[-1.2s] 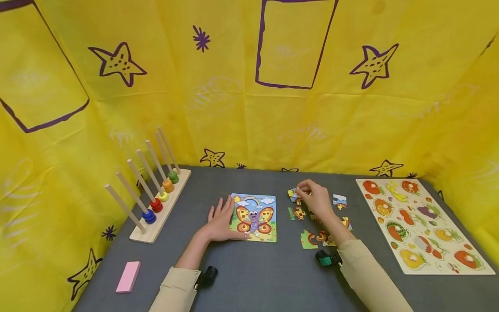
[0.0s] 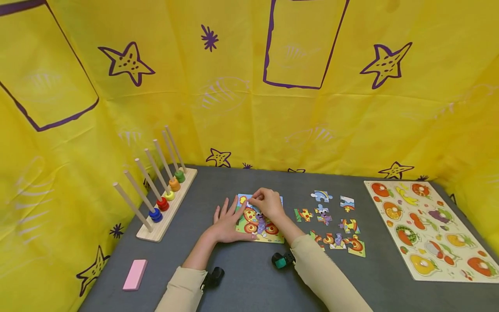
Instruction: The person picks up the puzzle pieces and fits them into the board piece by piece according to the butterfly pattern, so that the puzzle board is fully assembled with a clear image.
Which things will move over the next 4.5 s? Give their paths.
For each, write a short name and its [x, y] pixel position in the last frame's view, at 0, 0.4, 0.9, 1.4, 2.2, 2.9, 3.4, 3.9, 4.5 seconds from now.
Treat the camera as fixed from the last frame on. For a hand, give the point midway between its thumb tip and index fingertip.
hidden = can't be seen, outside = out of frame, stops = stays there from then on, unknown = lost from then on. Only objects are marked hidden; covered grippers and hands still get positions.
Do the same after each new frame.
blue rainbow puzzle piece: [321, 196] [321, 196] [321, 196] [321, 196] [322, 196] [322, 196] [305, 192] [261, 201] [258, 204]
right hand: [248, 201] [248, 201] [249, 201] [248, 204] [305, 191] [321, 196] [308, 189] [264, 197] [258, 200]

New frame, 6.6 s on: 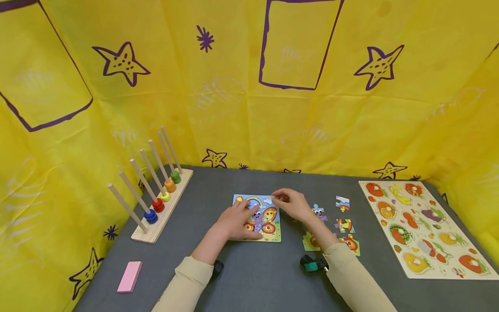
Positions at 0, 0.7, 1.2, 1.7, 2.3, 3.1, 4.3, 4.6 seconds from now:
cloud corner puzzle piece: [342, 203] [343, 202] [344, 201] [294, 198] [269, 202] stops
right hand: [271, 200] [342, 203] [344, 201] [295, 195] [268, 200] stops

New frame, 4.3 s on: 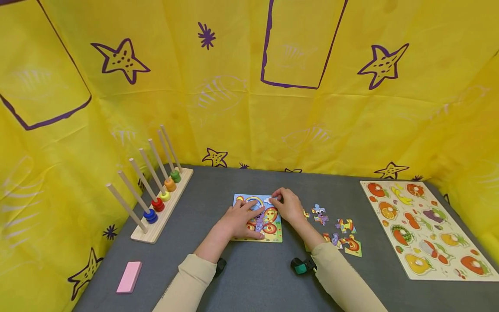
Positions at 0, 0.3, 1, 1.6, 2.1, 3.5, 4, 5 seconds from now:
green-edged yellow wing puzzle piece: [306, 215] [306, 215] hidden hidden [298, 215] [247, 213] [242, 213] [242, 213]
left hand: [261, 224] [261, 224] [261, 223] [261, 223] [256, 217] [237, 223] unknown
right hand: [269, 200] [269, 199] [271, 203] [273, 206] [294, 208] [250, 212] [245, 213] [244, 218]

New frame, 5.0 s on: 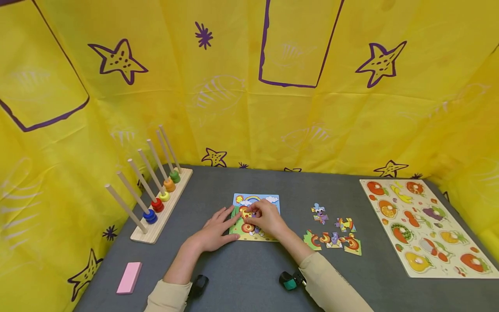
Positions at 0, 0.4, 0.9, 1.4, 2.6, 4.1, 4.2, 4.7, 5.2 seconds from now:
purple butterfly face puzzle piece: [320, 212] [320, 212] [320, 212] [319, 211] [261, 214] [256, 215] stops
left hand: [237, 227] [240, 228] [242, 228] [242, 228] [243, 228] [245, 230] [245, 231] [247, 231] [251, 229]
right hand: [243, 218] [244, 218] [273, 208] [319, 214] [263, 208] [256, 212] [256, 212] [256, 211] [261, 215]

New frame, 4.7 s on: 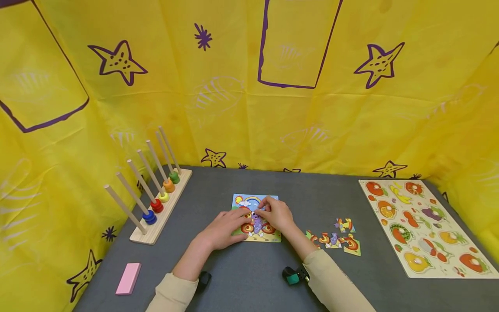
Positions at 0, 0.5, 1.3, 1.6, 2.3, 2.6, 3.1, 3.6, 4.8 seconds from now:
yellow and red wing puzzle piece: [345, 224] [345, 224] [345, 224] [344, 222] [273, 215] stops
right hand: [255, 212] [260, 216] [346, 226] [346, 224] [279, 211] [271, 213] [271, 213] [270, 215] [294, 222]

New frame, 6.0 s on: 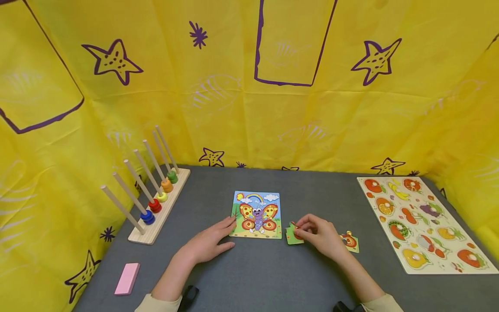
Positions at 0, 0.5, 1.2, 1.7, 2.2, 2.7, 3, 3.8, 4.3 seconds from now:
green corner puzzle piece: [295, 234] [254, 223] [242, 226] [241, 226] [241, 227] [241, 227] [243, 227] stops
left hand: [233, 235] [238, 246] [237, 248] unknown
right hand: [293, 232] [253, 221] [241, 222] [241, 223] [241, 222] [242, 219] [243, 221] [308, 228] [329, 238]

